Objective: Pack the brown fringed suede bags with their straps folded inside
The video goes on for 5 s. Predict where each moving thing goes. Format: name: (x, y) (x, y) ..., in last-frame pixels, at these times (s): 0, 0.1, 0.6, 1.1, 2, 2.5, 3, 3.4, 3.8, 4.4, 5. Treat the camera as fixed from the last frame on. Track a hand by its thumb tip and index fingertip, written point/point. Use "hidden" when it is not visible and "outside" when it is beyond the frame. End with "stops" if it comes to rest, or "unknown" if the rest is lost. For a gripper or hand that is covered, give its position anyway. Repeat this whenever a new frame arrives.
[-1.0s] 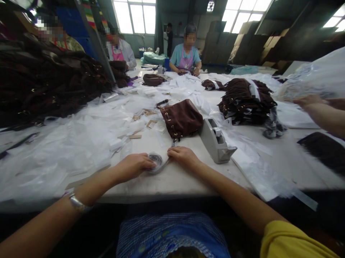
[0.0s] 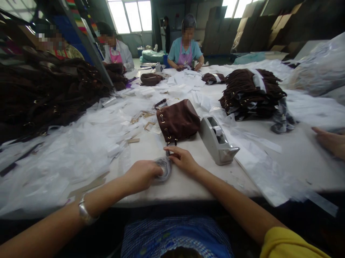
coiled plastic-wrapped strap: (163, 169) (164, 171) (166, 164) (164, 163) (159, 170) (155, 163) (156, 162) (163, 159) (163, 162) (160, 160) (159, 164)
small cardboard strip: hidden hidden hidden hidden hidden (172, 142) (164, 164) (163, 159) (160, 161) (158, 162) (158, 165)
left hand: (155, 174)/(161, 179) (163, 177)/(163, 182) (170, 174)/(169, 174) (164, 173)/(167, 167) (162, 174)/(164, 166) (152, 165)/(158, 159) (155, 164)/(157, 157) (162, 167)/(162, 160) (160, 167)/(160, 160) (158, 167)/(151, 155) (157, 168)/(157, 161)
right hand: (170, 157)/(164, 149) (171, 157)/(164, 149) (171, 153)/(167, 146) (168, 174)/(165, 180) (148, 145)/(150, 140) (174, 149)/(174, 151) (167, 166)/(168, 167) (163, 165)/(162, 166) (164, 169)/(161, 164) (161, 166)/(157, 163) (170, 160)/(162, 163)

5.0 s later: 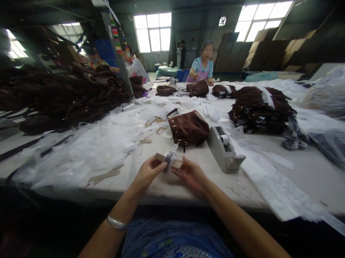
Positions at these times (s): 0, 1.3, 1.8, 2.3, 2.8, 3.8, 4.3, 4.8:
left hand: (168, 163)/(167, 159) (164, 166)/(165, 163) (163, 171)/(165, 156) (173, 167)/(172, 161) (173, 167)/(169, 162) (171, 169)/(168, 163) (173, 171)/(171, 165) (171, 172)/(171, 166)
right hand: (180, 158)/(172, 161) (166, 167)/(170, 167) (167, 161)/(167, 162) (175, 162)/(175, 163) (225, 148)/(224, 144) (239, 165)/(238, 168) (175, 168)/(176, 174) (175, 169)/(174, 174)

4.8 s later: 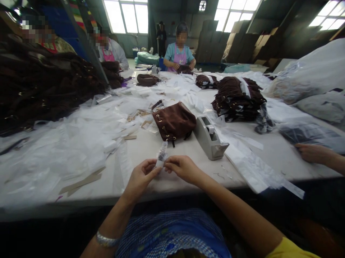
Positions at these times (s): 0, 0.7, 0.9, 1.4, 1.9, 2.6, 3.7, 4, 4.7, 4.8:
brown suede drawstring bag: (175, 122) (175, 122) (175, 122) (175, 122) (176, 123) (164, 126) (166, 128) stops
coiled plastic-wrapped strap: (161, 159) (161, 158) (163, 160) (180, 174) stops
brown strap with buckle: (157, 105) (157, 105) (157, 105) (157, 105) (149, 108) (120, 164) (112, 163) stops
translucent plastic sleeve: hidden hidden hidden hidden hidden hidden hidden hidden outside (2, 120)
left hand: (161, 168)/(161, 162) (160, 168)/(157, 161) (162, 168)/(158, 163) (152, 131)/(156, 133) (144, 110)/(144, 110) (107, 175)/(111, 173) (14, 145)/(9, 150) unknown
right hand: (165, 165)/(164, 170) (161, 166)/(160, 162) (164, 169)/(161, 169) (178, 133)/(174, 132) (187, 127)/(183, 130) (127, 157)/(125, 158) (102, 164)/(106, 170) (103, 165)/(107, 171) (105, 163)/(106, 169) (104, 162)/(108, 169)

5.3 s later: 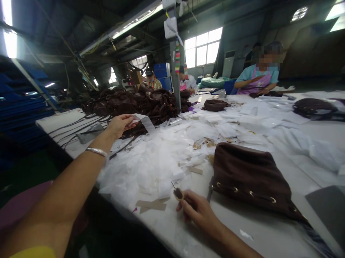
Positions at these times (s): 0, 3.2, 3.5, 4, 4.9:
brown strap with buckle: (181, 196) (192, 203) (175, 199) (169, 195) (177, 206)
translucent plastic sleeve: hidden hidden hidden (133, 154) (118, 183)
left hand: (135, 118)/(134, 117) (275, 179)/(276, 177) (131, 147)/(131, 149) (131, 154)/(130, 153) (123, 174)/(122, 176)
right hand: (180, 200)/(177, 202) (177, 204)/(175, 205) (177, 204)/(176, 210) (175, 204)/(176, 210) (180, 202)/(175, 203)

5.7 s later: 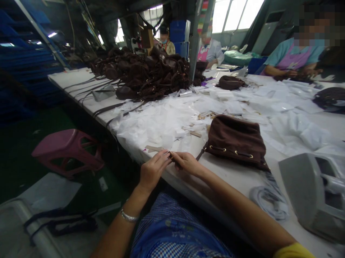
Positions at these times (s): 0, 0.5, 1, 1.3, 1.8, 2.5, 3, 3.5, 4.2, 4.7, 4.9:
brown strap with buckle: (172, 158) (172, 159) (167, 160) (166, 163) (167, 164) (169, 163) (167, 164) (171, 161) (166, 159) stops
translucent plastic sleeve: (162, 167) (158, 178) (153, 190) (151, 187) (150, 171) (161, 169) (147, 156) (151, 156) (152, 155) stops
left hand: (167, 161)/(171, 154) (167, 161)/(170, 156) (161, 160)/(163, 159) (158, 161)/(159, 159) (149, 156)/(141, 147) (167, 170)/(169, 166) (154, 157)/(152, 156) (158, 156)/(158, 157) (160, 156)/(159, 155) (162, 155)/(160, 155) (164, 155)/(162, 155)
right hand: (171, 153)/(167, 163) (170, 154)/(166, 165) (167, 163)/(162, 156) (165, 167)/(161, 160) (162, 167)/(160, 167) (163, 164)/(164, 164) (164, 163)/(165, 165) (166, 161)/(167, 163) (167, 162)/(167, 160) (170, 162)/(167, 154) (170, 162)/(167, 152)

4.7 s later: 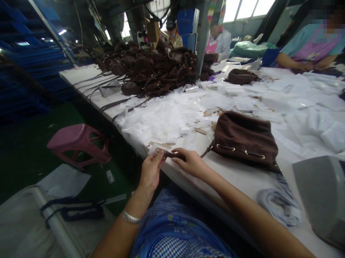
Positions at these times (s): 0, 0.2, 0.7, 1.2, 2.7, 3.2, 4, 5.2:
brown suede drawstring bag: (244, 138) (244, 138) (244, 138) (244, 138) (244, 138) (251, 139) (254, 142) (254, 142)
brown strap with buckle: (169, 154) (171, 155) (175, 154) (177, 151) (188, 146) (199, 152) (207, 151) (190, 154)
translucent plastic sleeve: (156, 150) (157, 150) (161, 150) (164, 147) hidden hidden hidden (185, 154)
left hand: (165, 152)/(163, 151) (167, 152)/(166, 151) (172, 153)/(171, 152) (178, 151)/(177, 148) (185, 150)/(192, 137) (193, 154)/(199, 142) (211, 156)/(211, 134) (178, 156)/(178, 153)
right hand: (173, 159)/(171, 151) (174, 159)/(171, 149) (175, 159)/(171, 143) (180, 156)/(177, 140) (192, 151)/(189, 147) (211, 151)/(213, 151) (209, 154)/(205, 142) (208, 155)/(207, 152)

